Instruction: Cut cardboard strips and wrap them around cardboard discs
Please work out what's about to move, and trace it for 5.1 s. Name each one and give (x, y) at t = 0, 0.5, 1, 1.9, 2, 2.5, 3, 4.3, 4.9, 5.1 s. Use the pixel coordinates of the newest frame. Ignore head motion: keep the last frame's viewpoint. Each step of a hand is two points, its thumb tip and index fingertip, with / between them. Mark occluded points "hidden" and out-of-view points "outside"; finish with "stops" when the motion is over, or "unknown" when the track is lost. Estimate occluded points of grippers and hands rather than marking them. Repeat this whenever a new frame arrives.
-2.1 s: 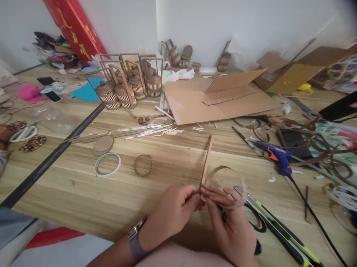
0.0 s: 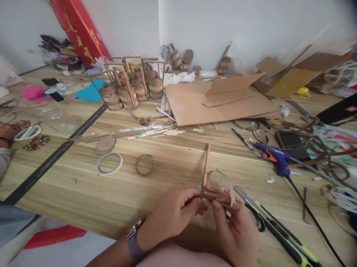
corrugated cardboard strip: (205, 172) (205, 169) (205, 172) (208, 171) (206, 170) (207, 175) (206, 171) (202, 178) (204, 179) (201, 179)
thin curled brown paper strip: (231, 190) (227, 193) (234, 197) (239, 199) (239, 201) (245, 198) (243, 200) (245, 195) (246, 207) (246, 210)
left hand: (201, 199)/(207, 212) (201, 198)/(202, 210) (203, 200)/(205, 209) (202, 198)/(202, 209) (201, 198)/(201, 209) (200, 200)/(207, 212) (200, 198)/(204, 208) (200, 201)/(203, 215) (198, 202)/(201, 216) (198, 202)/(191, 217)
right hand: (214, 201)/(210, 199) (206, 202)/(203, 199) (211, 202)/(205, 201) (207, 204)/(204, 201) (205, 204)/(204, 201) (213, 203)/(209, 202) (207, 203)/(205, 202) (211, 202)/(208, 202) (207, 206)/(206, 211) (207, 207)/(205, 212)

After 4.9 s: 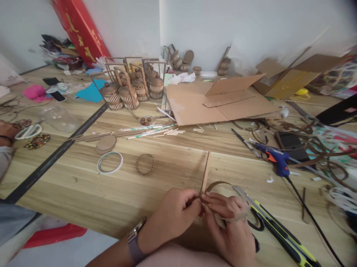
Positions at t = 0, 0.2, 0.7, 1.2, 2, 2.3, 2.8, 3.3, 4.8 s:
corrugated cardboard strip: (205, 178) (201, 178) (205, 178) (201, 173) (209, 170) (207, 170) (212, 171) (209, 173) (202, 175)
thin curled brown paper strip: (245, 206) (246, 209) (249, 202) (245, 200) (248, 205) (239, 204) (253, 210) (257, 216) (262, 219)
left hand: (199, 201)/(202, 215) (198, 201)/(191, 215) (199, 203)/(195, 220) (202, 199)/(204, 208) (199, 196)/(204, 206) (197, 197)/(201, 205) (200, 197)/(209, 203) (196, 196)/(203, 202) (197, 195)/(205, 195)
right hand: (208, 205)/(207, 210) (207, 206)/(205, 211) (212, 206)/(209, 206) (209, 205)/(204, 199) (208, 203)/(205, 204) (207, 205)/(202, 206) (207, 205)/(206, 206) (208, 205)/(201, 203) (209, 203)/(201, 203)

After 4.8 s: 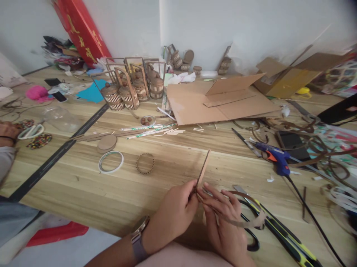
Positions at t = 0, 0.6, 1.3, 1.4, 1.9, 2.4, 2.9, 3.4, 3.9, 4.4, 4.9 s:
corrugated cardboard strip: (202, 174) (205, 171) (202, 176) (205, 174) (203, 178) (203, 178) (205, 177) (205, 181) stops
thin curled brown paper strip: (261, 217) (243, 196) (259, 206) (257, 205) (262, 208) (243, 191) (257, 195) (255, 194) (247, 190) (252, 191) (247, 190)

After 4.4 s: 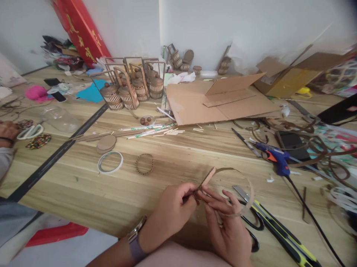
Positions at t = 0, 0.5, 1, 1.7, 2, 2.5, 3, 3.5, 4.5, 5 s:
corrugated cardboard strip: (204, 182) (203, 180) (201, 181) (204, 185) (202, 182) (200, 185) (199, 185) (201, 185) (199, 187) (198, 188)
thin curled brown paper strip: (251, 192) (246, 191) (257, 193) (265, 201) (263, 195) (249, 189) (249, 189) (261, 199) (269, 206) (271, 207)
left hand: (194, 198)/(207, 198) (195, 196)/(206, 196) (196, 196)/(207, 196) (193, 197)/(203, 201) (197, 195)/(208, 197) (193, 197)/(200, 203) (196, 198)/(201, 205) (197, 197)/(207, 200) (195, 196)/(201, 204) (196, 197)/(203, 203)

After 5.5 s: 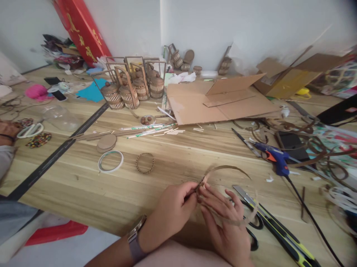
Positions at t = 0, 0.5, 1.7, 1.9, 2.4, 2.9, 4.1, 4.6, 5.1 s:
thin curled brown paper strip: (255, 195) (266, 201) (262, 204) (266, 208) (269, 208) (274, 212) (271, 205) (259, 192) (259, 189)
left hand: (198, 194)/(207, 197) (196, 194)/(207, 197) (196, 193)/(202, 199) (195, 194)/(200, 200) (196, 194)/(201, 201) (196, 196)/(203, 204) (204, 197)/(204, 203) (203, 195)/(204, 201) (197, 192)/(203, 200)
right hand: (204, 204)/(200, 201) (208, 203)/(201, 203) (205, 203)/(201, 207) (206, 205)/(203, 210) (208, 205)/(204, 211) (212, 208)/(205, 212) (217, 208)/(216, 211) (224, 200)/(218, 202) (222, 195)/(218, 200)

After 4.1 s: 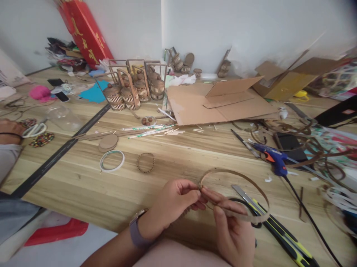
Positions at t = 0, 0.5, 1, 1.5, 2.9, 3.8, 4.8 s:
corrugated cardboard strip: (199, 191) (199, 190) (198, 191) (197, 184) (218, 159) (220, 154) (213, 147)
thin curled brown paper strip: (268, 202) (257, 190) (256, 187) (200, 160) (221, 160) (221, 160) (289, 114)
black-handled scissors: (248, 213) (248, 213) (248, 213) (248, 213) (248, 213) (279, 194) (281, 192)
left hand: (203, 195)/(203, 201) (202, 193)/(204, 199) (196, 191)/(202, 198) (202, 185)/(196, 184) (176, 174)/(172, 182) (178, 174)/(174, 182) (174, 173)/(173, 180)
right hand: (216, 205)/(215, 208) (222, 198)/(217, 199) (221, 193)/(217, 198) (238, 141)/(242, 158) (312, 195)/(296, 186) (279, 197)/(281, 196) (309, 128)/(307, 126)

